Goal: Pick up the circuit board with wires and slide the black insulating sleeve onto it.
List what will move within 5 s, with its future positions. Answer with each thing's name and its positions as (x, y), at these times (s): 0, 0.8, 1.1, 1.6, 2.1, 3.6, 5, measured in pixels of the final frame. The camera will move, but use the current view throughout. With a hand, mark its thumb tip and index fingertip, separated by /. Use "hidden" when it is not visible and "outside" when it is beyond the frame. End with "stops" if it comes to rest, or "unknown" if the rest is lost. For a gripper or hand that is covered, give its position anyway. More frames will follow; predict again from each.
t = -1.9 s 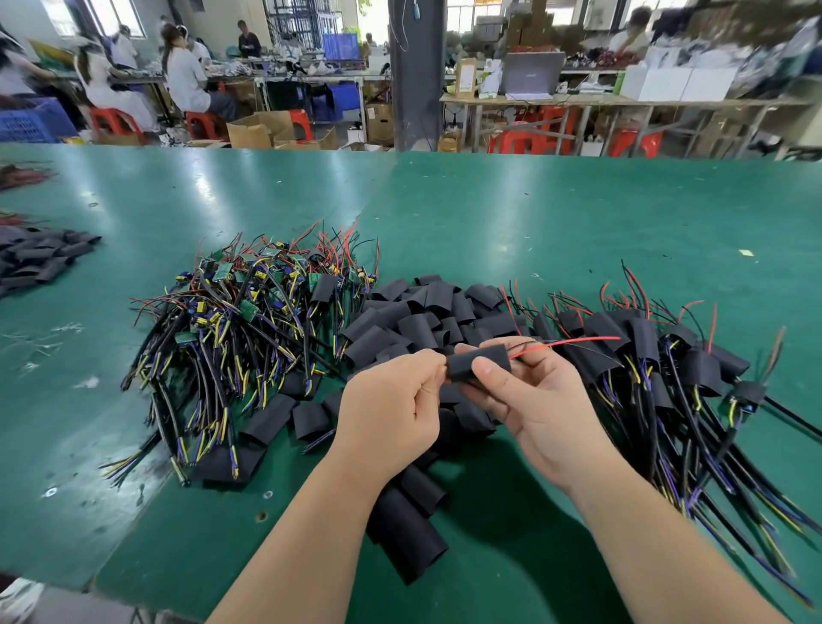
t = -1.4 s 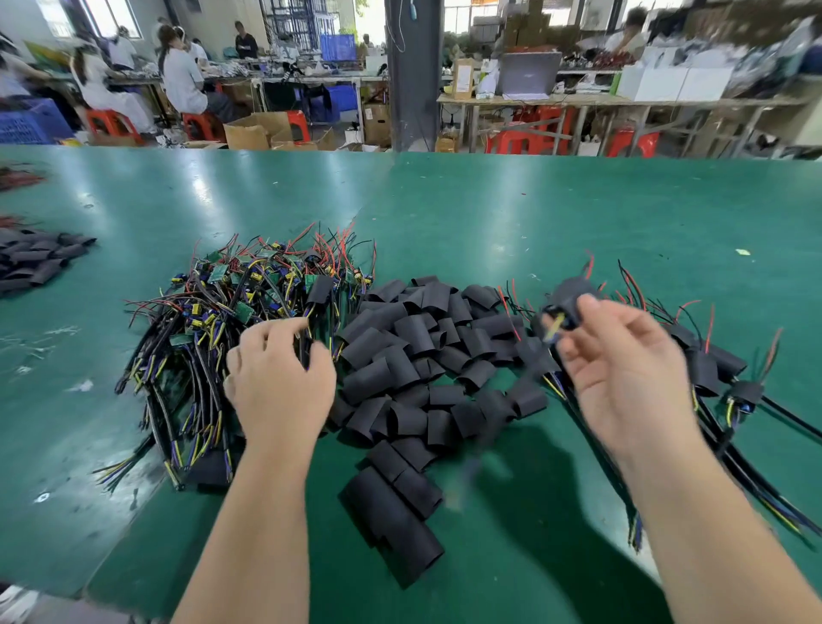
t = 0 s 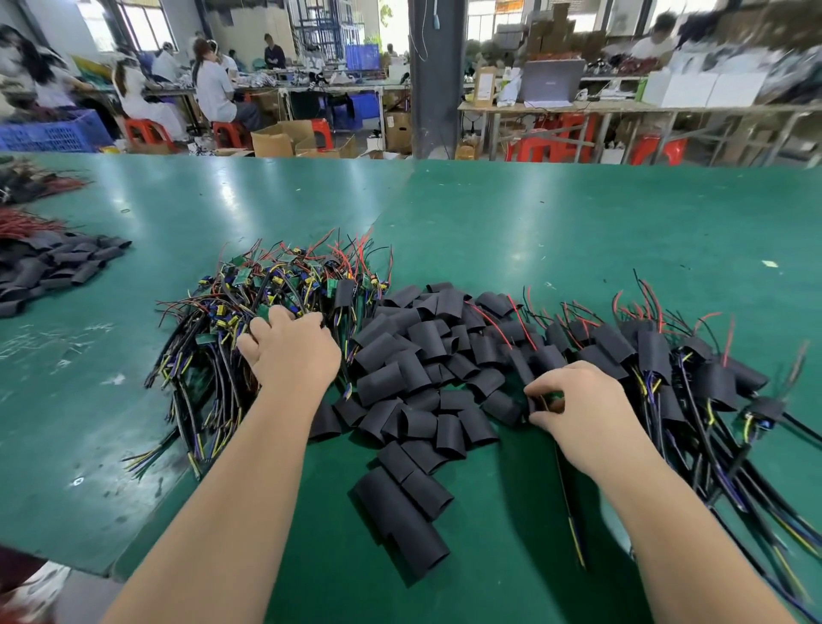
circuit board with wires: hidden (338, 241) (398, 276) (449, 360) (454, 253) (437, 337) (430, 345)
left hand: (319, 326)/(315, 321) (298, 308)/(307, 283) (341, 355)/(358, 334) (426, 400)/(433, 386) (394, 322)/(394, 330) (408, 337)/(423, 365) (400, 352)/(406, 351)
right hand: (530, 415)/(524, 389) (630, 343)/(604, 324) (493, 391)/(475, 373) (454, 419)/(431, 402) (463, 394)/(461, 364) (454, 401)/(460, 356) (433, 351)/(439, 333)

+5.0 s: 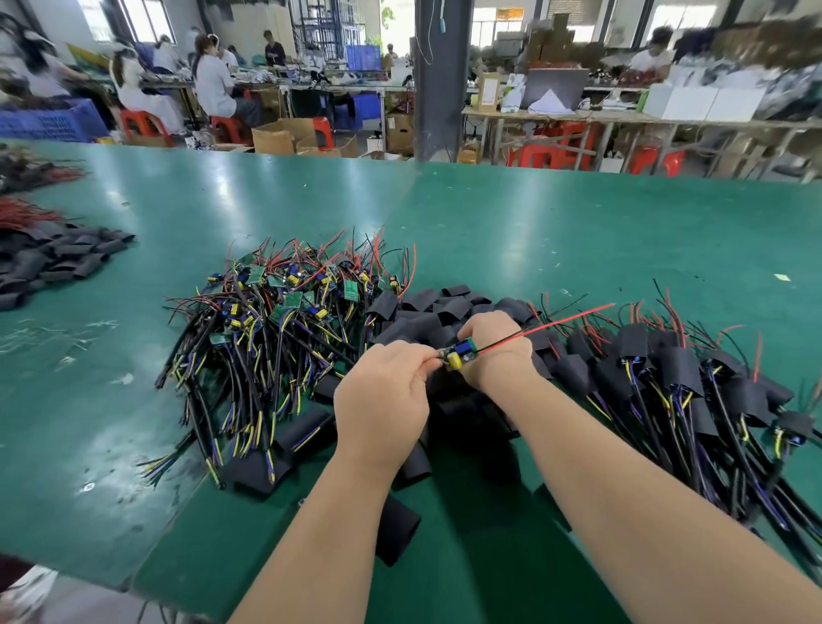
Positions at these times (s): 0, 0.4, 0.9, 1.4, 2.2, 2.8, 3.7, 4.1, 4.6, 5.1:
circuit board with wires: (459, 352) (452, 348) (458, 357) (449, 354) (474, 374) (501, 379) (505, 374) (703, 311) hidden hidden
black insulating sleeve: hidden hidden (634, 327) (638, 319) (523, 365) (510, 379) (509, 373) (704, 307) hidden hidden
left hand: (428, 358)/(433, 358) (420, 357)/(429, 352) (421, 360)/(428, 358) (415, 353)/(423, 355) (445, 358)/(449, 365) (450, 368)/(460, 375) (470, 370)/(460, 337) (344, 355)/(339, 328) (335, 361)/(321, 344) (359, 341)/(345, 362)
right hand: (453, 358)/(458, 338) (478, 339)/(504, 344) (650, 320)/(644, 323) (668, 312)/(623, 299) (519, 380)/(531, 349) (499, 389)/(497, 367) (493, 381)/(508, 323) (712, 309)/(713, 295) (532, 390)/(526, 386) (523, 392)/(512, 390)

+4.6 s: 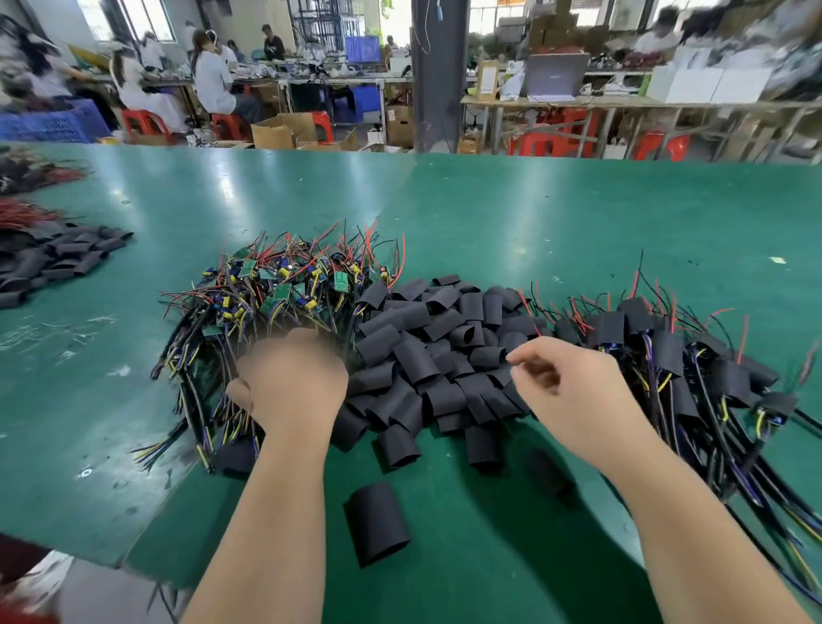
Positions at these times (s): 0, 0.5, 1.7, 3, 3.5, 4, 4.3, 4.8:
circuit board with wires: hidden hidden (324, 236) (422, 326) (413, 328) (418, 328) (418, 325) (427, 330)
black insulating sleeve: hidden hidden hidden hidden hidden hidden (417, 362) (534, 330)
left hand: (325, 350)/(312, 333) (348, 330)/(336, 351) (286, 274)/(307, 272) (399, 337)/(393, 356) (389, 339)/(388, 356) (393, 337)/(394, 353) (392, 339)/(393, 354) (397, 336)/(405, 342)
right hand: (515, 374)/(508, 370) (506, 375)/(495, 374) (498, 378)/(484, 376) (433, 415)/(429, 378) (458, 393)/(471, 376) (425, 362)/(442, 345) (411, 371)/(438, 364) (492, 329)/(510, 324)

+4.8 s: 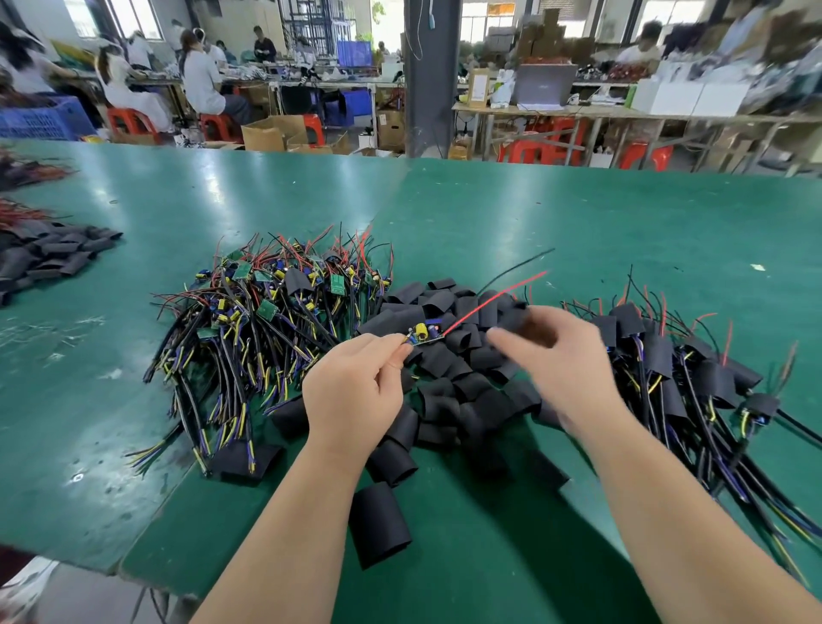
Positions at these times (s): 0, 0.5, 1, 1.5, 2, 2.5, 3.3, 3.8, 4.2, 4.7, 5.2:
circuit board with wires: (425, 333) (440, 345) (446, 351) (458, 353) (480, 357) (478, 358) hidden hidden hidden hidden hidden
black insulating sleeve: (529, 333) (602, 310) (587, 302) (506, 341) (486, 356) (481, 357) hidden hidden hidden hidden hidden
left hand: (395, 339)/(403, 344) (405, 345)/(412, 349) (412, 352)/(419, 355) (427, 353)/(430, 357) (430, 359)/(434, 365) (438, 374)/(444, 342) (368, 329)/(393, 323) (373, 329)/(397, 328) (364, 327)/(384, 325) (346, 359)/(334, 333) (437, 359)/(435, 326)
right hand: (488, 332)/(505, 327) (615, 305)/(578, 302) (606, 299)/(587, 304) (501, 356)/(504, 312) (486, 365)/(480, 346) (466, 371)/(481, 321) (594, 341)/(595, 318) (594, 366)/(610, 347) (646, 389)/(619, 361) (550, 380)/(570, 386) (474, 456)/(474, 360)

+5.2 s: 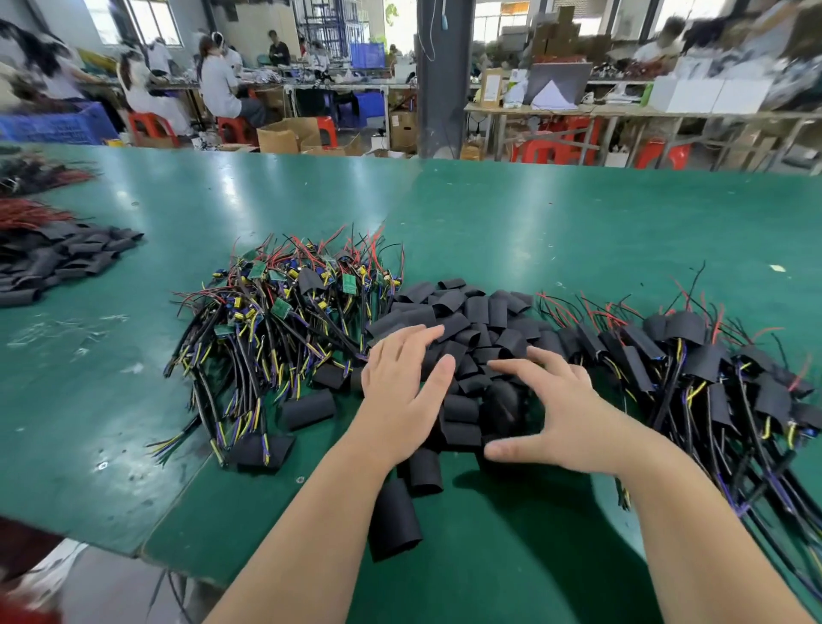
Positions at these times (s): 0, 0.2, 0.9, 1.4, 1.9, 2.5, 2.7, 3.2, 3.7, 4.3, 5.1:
circuit board with wires: hidden hidden hidden hidden (456, 321) (495, 351) (494, 353) (478, 333) (420, 312) stops
black insulating sleeve: hidden hidden hidden hidden hidden hidden hidden hidden hidden (534, 355) (581, 312)
left hand: (446, 358)/(445, 326) (406, 347)/(398, 313) (309, 317)/(298, 314) (290, 299)/(246, 262) (422, 314)/(445, 304) (472, 351)/(478, 352) (471, 353)/(472, 337) (458, 348)/(455, 344) (399, 328)/(402, 321) (396, 322)/(397, 318) (392, 319)/(396, 317)
right hand: (482, 453)/(483, 359) (481, 481)/(475, 376) (463, 409)/(473, 359) (482, 384)/(485, 355) (476, 365)/(485, 322) (515, 346)/(574, 343) (506, 337)/(570, 338) (583, 305)/(604, 326) (512, 381)/(505, 370) (530, 362)/(545, 356) (596, 319)/(592, 315)

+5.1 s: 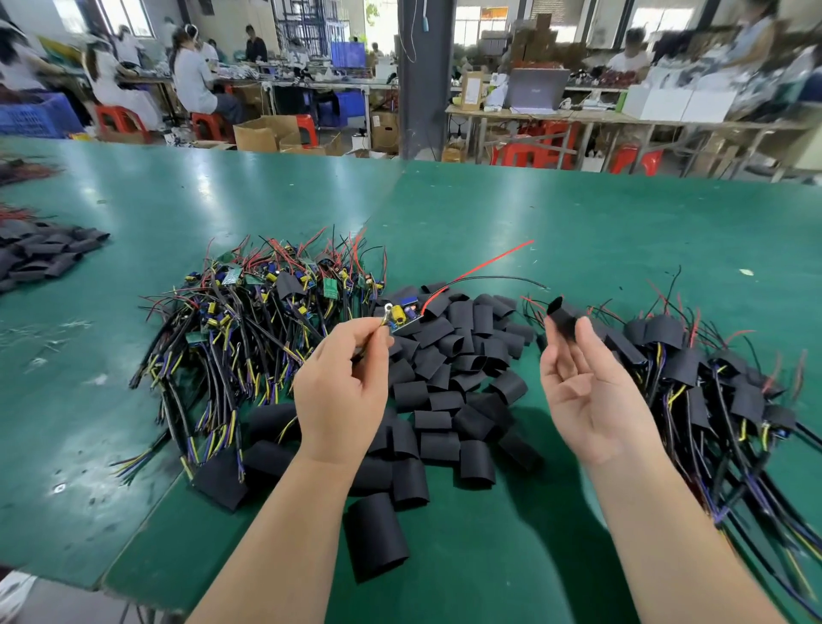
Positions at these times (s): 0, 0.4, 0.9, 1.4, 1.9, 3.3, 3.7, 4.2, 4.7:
circuit board with wires: (403, 313) (424, 329) (434, 339) (460, 350) (476, 358) hidden hidden hidden hidden
black insulating sleeve: (565, 318) (569, 314) (591, 311) (511, 345) (480, 357) hidden hidden hidden hidden
left hand: (376, 326)/(380, 324) (394, 337)/(398, 335) (405, 343)/(408, 342) (428, 355)/(433, 353) (437, 364)/(439, 360) (327, 413)/(273, 391) (420, 384)/(351, 375) (404, 374)/(355, 352) (286, 322)/(266, 315)
right hand: (581, 326)/(576, 320) (582, 323)/(567, 316) (609, 314)/(592, 315) (507, 352)/(496, 338) (477, 368)/(468, 348) (598, 330)/(590, 318) (572, 345)/(561, 334) (559, 345)/(547, 334) (542, 350)/(530, 341)

